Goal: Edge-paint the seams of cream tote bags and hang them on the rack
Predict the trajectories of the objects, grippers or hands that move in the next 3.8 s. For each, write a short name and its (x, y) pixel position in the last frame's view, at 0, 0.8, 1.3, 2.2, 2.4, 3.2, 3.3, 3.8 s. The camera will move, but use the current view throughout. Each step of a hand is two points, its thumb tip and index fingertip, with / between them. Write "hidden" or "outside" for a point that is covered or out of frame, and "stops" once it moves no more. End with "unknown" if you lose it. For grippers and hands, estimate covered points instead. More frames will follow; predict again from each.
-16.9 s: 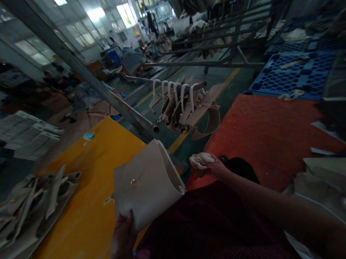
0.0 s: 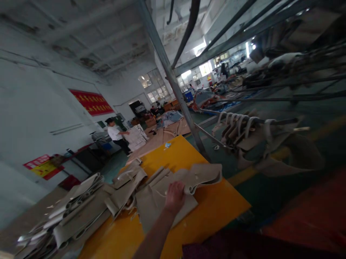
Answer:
cream tote bag with stitched pocket: (187, 181) (198, 203) (204, 204) (207, 192) (211, 197) (213, 199) stops
red-tipped paint bottle with rag: hidden hidden hidden outside (341, 232) (257, 160) (255, 159) (252, 160)
left hand: (182, 194)/(187, 191) (184, 157)/(185, 154) (189, 198)/(191, 193) (189, 176)/(190, 167) (192, 176)/(194, 171) (195, 181)/(199, 177) stops

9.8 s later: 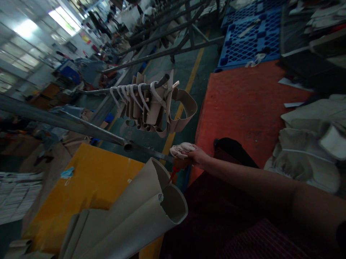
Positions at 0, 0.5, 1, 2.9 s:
cream tote bag with stitched pocket: hidden hidden (119, 206) (137, 205)
red-tipped paint bottle with rag: (182, 156) (182, 157) (185, 156) (203, 158)
right hand: (179, 153)/(182, 146) (179, 155)/(184, 147) (182, 155)/(187, 145) (202, 159)/(202, 153)

